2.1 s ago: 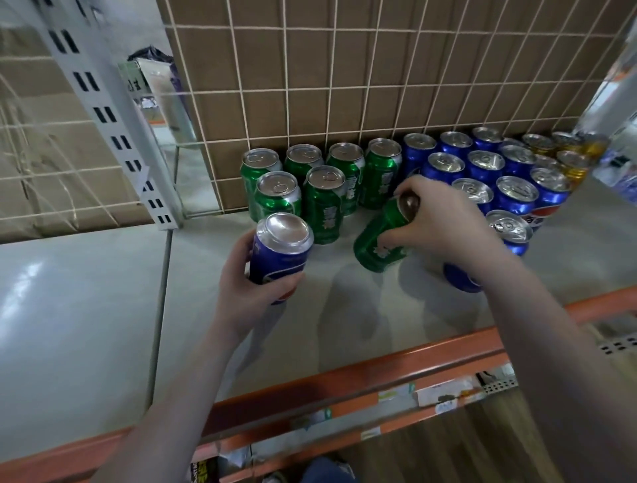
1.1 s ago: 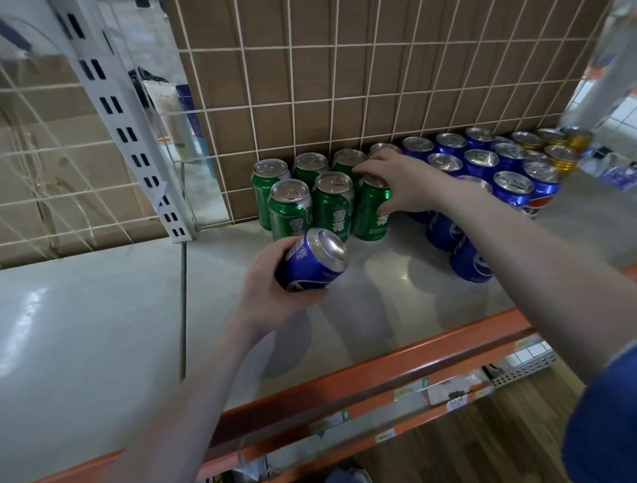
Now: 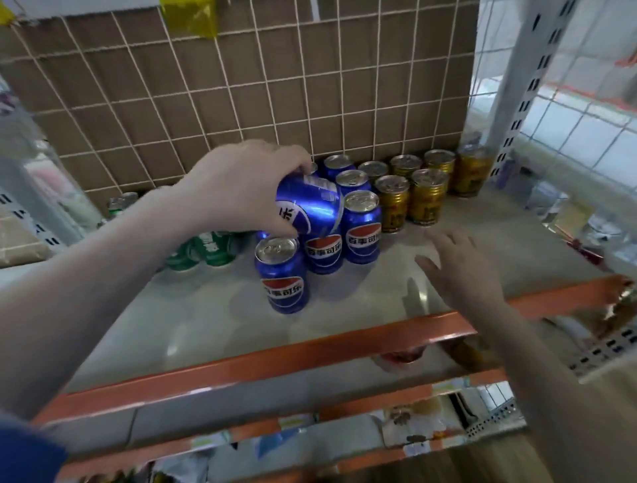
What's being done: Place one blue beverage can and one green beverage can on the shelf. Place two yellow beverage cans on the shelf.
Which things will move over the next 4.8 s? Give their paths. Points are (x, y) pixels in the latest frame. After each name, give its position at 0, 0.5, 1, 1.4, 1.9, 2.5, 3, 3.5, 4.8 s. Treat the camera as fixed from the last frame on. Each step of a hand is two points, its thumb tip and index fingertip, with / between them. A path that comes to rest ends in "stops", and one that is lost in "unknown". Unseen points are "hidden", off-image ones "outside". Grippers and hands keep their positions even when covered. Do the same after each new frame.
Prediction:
blue Pepsi can: (307, 206) (321, 248) (332, 283) (336, 278) (330, 269) stops
right hand: (419, 254)/(428, 232) (414, 267)/(418, 251) (406, 277)/(412, 257) (406, 289)/(413, 271) (391, 268)/(406, 243) (61, 328)/(91, 288) outside outside outside

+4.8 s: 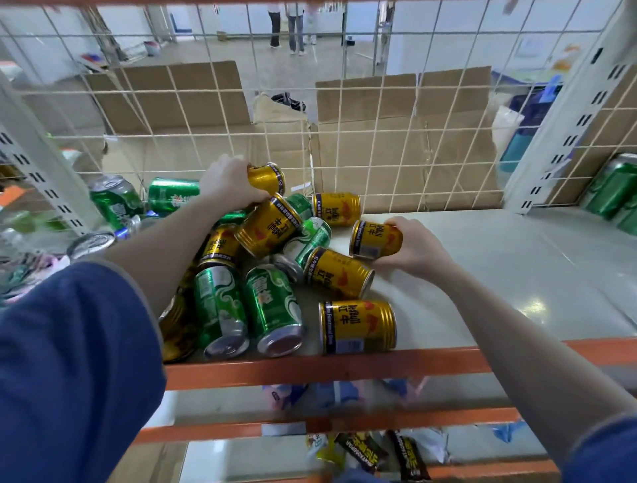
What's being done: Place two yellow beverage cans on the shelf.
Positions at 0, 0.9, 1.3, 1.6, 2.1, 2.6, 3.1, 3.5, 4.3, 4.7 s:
yellow Red Bull can: (263, 180) (373, 183) (505, 233) outside outside outside outside outside outside outside
yellow Red Bull can: (376, 240) (503, 235) outside outside outside outside outside outside outside outside
left hand: (270, 193)/(249, 170) (390, 170)/(382, 147) (544, 213)/(519, 206) outside outside outside outside outside outside outside
right hand: (362, 264)/(378, 233) (489, 227)/(528, 198) outside outside outside outside outside outside outside outside

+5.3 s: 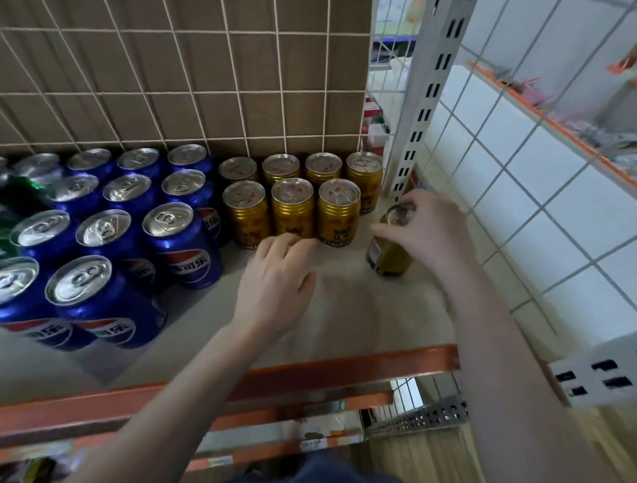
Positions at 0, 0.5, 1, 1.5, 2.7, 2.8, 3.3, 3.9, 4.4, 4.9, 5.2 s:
yellow Red Bull can: (393, 241) (384, 233) (380, 217) (380, 207) hidden hidden hidden hidden hidden hidden hidden
left hand: (309, 270)/(309, 238) (309, 281)/(304, 257) (306, 288)/(301, 269) (309, 283)/(304, 261) outside outside outside outside outside outside outside
right hand: (366, 223)/(400, 200) (377, 240)/(370, 196) (361, 206)/(399, 197) (360, 199)/(383, 177) outside outside outside outside outside outside outside

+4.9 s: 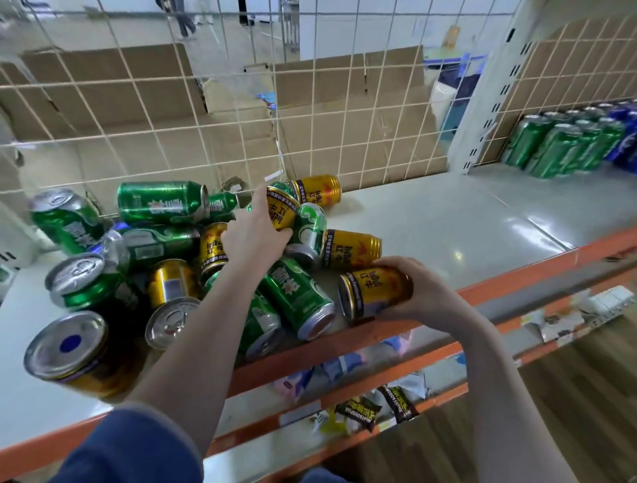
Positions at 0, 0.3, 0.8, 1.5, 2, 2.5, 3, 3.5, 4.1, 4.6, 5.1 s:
yellow Red Bull can: (278, 208) (290, 204) (341, 216) (473, 235) outside outside outside outside outside outside outside
yellow Red Bull can: (375, 291) (383, 283) (429, 263) (565, 265) outside outside outside outside outside outside outside
left hand: (290, 227)/(262, 183) (302, 224)/(273, 187) (363, 211)/(339, 174) (509, 235)/(499, 197) outside outside outside outside outside outside outside
right hand: (376, 315)/(370, 263) (379, 292)/(391, 248) (416, 265)/(432, 218) (554, 258)/(577, 218) outside outside outside outside outside outside outside

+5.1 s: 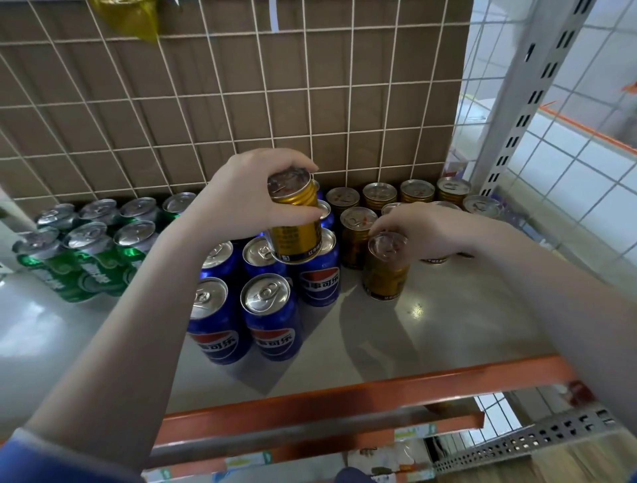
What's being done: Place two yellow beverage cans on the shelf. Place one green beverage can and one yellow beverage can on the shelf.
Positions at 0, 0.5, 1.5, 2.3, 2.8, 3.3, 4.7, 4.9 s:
yellow Red Bull can: (294, 215) (285, 221) (323, 223) (434, 240) (418, 268) (410, 268) hidden hidden
yellow Red Bull can: (386, 265) (365, 267) (368, 274) (368, 274) (368, 274) (368, 274) hidden hidden
left hand: (325, 209)/(324, 167) (310, 214)/(312, 173) (352, 222)/(359, 174) (448, 257)/(471, 209) (413, 275)/(444, 241) (411, 266)/(443, 225) outside outside
right hand: (384, 261)/(365, 236) (351, 252)/(366, 236) (402, 274)/(406, 246) (450, 318)/(456, 301) (446, 318)/(456, 304) (446, 319)/(454, 305) outside outside

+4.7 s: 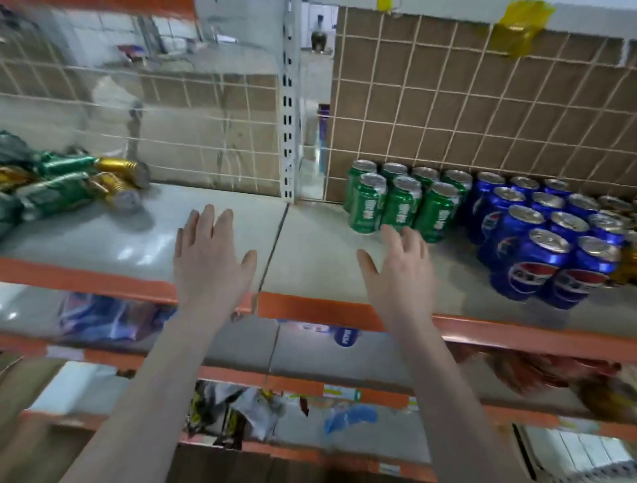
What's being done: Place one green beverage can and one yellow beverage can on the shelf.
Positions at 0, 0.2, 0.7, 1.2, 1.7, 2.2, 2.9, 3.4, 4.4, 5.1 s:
green Sprite can: (55, 194) (55, 194) (55, 194) (55, 194) (63, 183) (78, 200) (41, 187) (34, 189) (276, 227) (392, 235)
yellow Red Bull can: (115, 191) (115, 191) (115, 191) (115, 191) (117, 192) (122, 192) (122, 198) (118, 204) (377, 274) (487, 275)
left hand: (249, 247)/(225, 205) (183, 226)/(158, 190) (68, 172)/(43, 140) (44, 165)/(40, 137) (66, 190)/(71, 169) (97, 192)/(94, 178) (49, 187)/(73, 160) (48, 188)/(66, 163) (299, 223)/(296, 200) (419, 230)/(400, 205)
right hand: (363, 251)/(388, 227) (290, 226)/(313, 204) (175, 192)/(198, 175) (112, 198)/(143, 182) (106, 205)/(140, 186) (118, 201)/(143, 171) (117, 201)/(141, 172) (113, 191)/(144, 175) (367, 254)/(403, 238) (469, 262)/(493, 238)

